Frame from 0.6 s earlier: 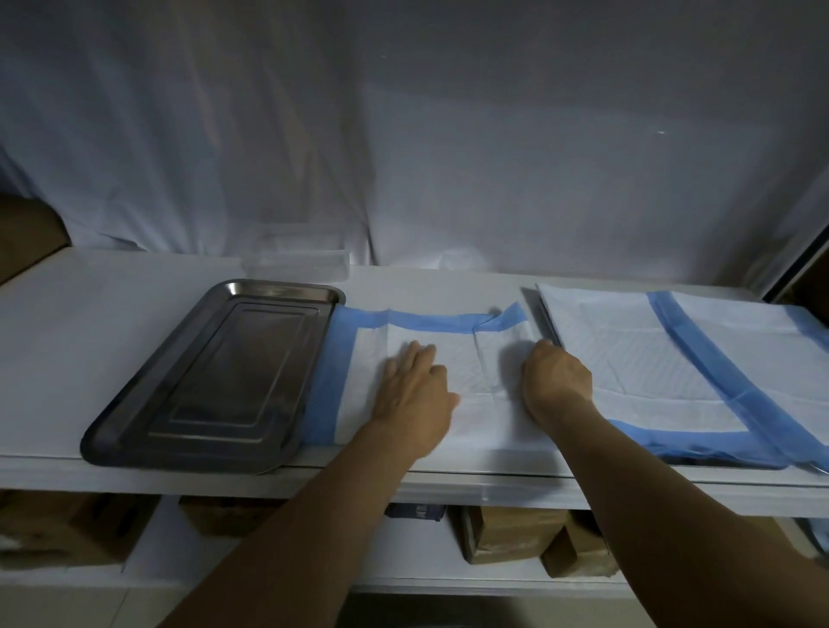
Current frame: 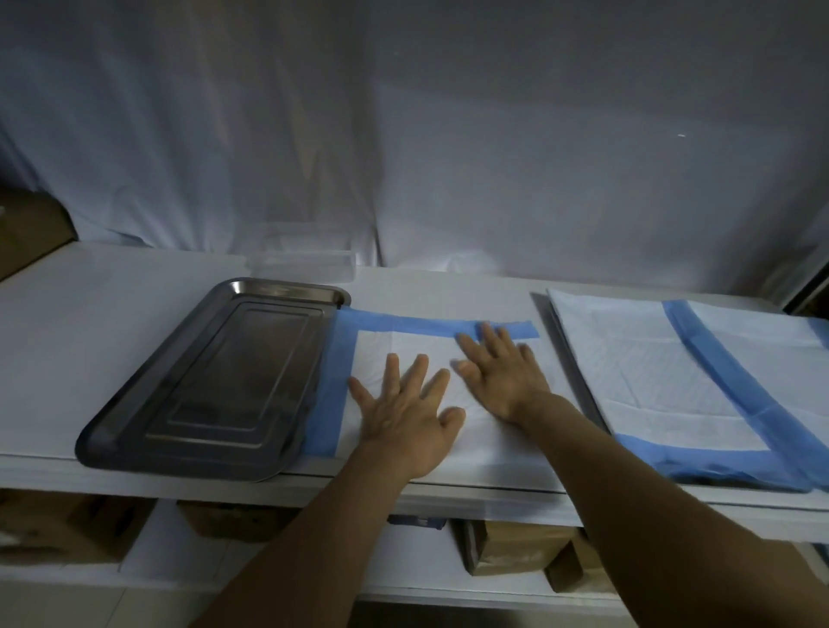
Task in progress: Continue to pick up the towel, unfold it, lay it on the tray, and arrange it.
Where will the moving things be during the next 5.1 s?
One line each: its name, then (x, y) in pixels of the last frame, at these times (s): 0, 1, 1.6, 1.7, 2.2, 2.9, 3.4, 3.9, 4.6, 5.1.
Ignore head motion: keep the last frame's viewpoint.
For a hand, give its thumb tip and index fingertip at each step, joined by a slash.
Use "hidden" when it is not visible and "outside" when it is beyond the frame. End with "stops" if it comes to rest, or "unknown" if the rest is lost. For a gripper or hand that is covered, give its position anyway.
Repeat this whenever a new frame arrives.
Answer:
white towel with blue border: (434, 388) (530, 333) (388, 361) (378, 415) (264, 406) (249, 369) (310, 381) (427, 380) (469, 377) (470, 382)
stainless steel tray: (227, 375) (227, 375) (227, 375) (227, 375) (227, 375) (222, 472) (293, 487) (419, 478) (463, 472) (463, 472)
left hand: (458, 402)/(447, 363) (441, 353)/(448, 335) (288, 304)/(305, 292) (292, 428)/(307, 395) (157, 364)/(165, 331) (151, 353)/(165, 341) (220, 377)/(230, 360) (347, 369)/(349, 352) (424, 319)/(434, 299) (447, 333)/(437, 298)
right hand: (462, 359)/(470, 332) (560, 365)/(580, 337) (442, 354)/(453, 335) (424, 366)/(441, 357) (321, 387)/(363, 342) (329, 344)/(328, 323) (389, 357)/(384, 342) (498, 356)/(497, 351) (481, 330)/(464, 316) (432, 305)/(422, 308)

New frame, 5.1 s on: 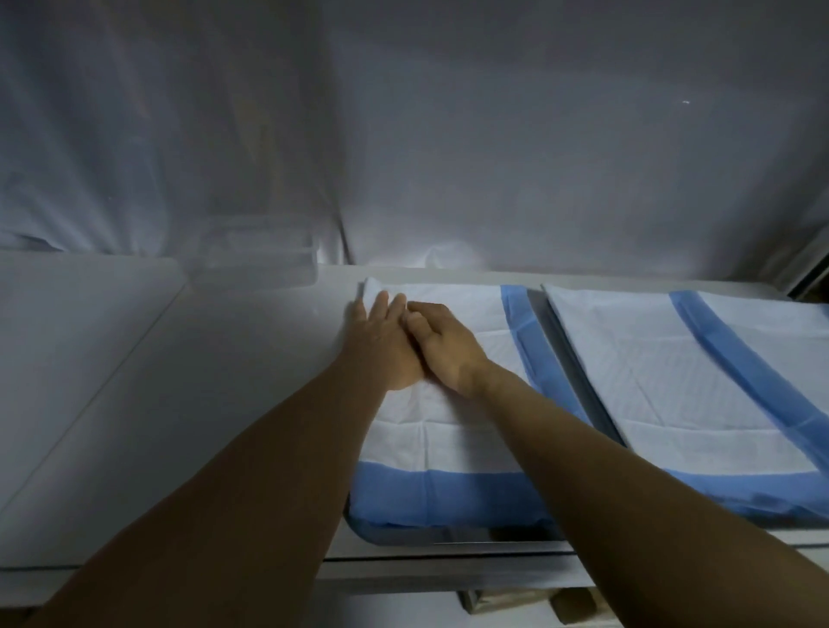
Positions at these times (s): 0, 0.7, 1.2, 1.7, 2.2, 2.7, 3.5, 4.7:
left hand: (431, 343)/(417, 301) (425, 332)/(407, 299) (445, 390)/(429, 340) (441, 495)/(424, 400) (442, 491)/(400, 388) (427, 389)/(423, 356) (434, 342)/(423, 332) (484, 529)/(434, 434)
right hand: (411, 312)/(399, 314) (435, 335)/(444, 307) (451, 368)/(450, 332) (377, 418)/(375, 381) (474, 488)/(509, 414) (438, 393)/(434, 375) (446, 332)/(471, 304) (530, 473)/(536, 426)

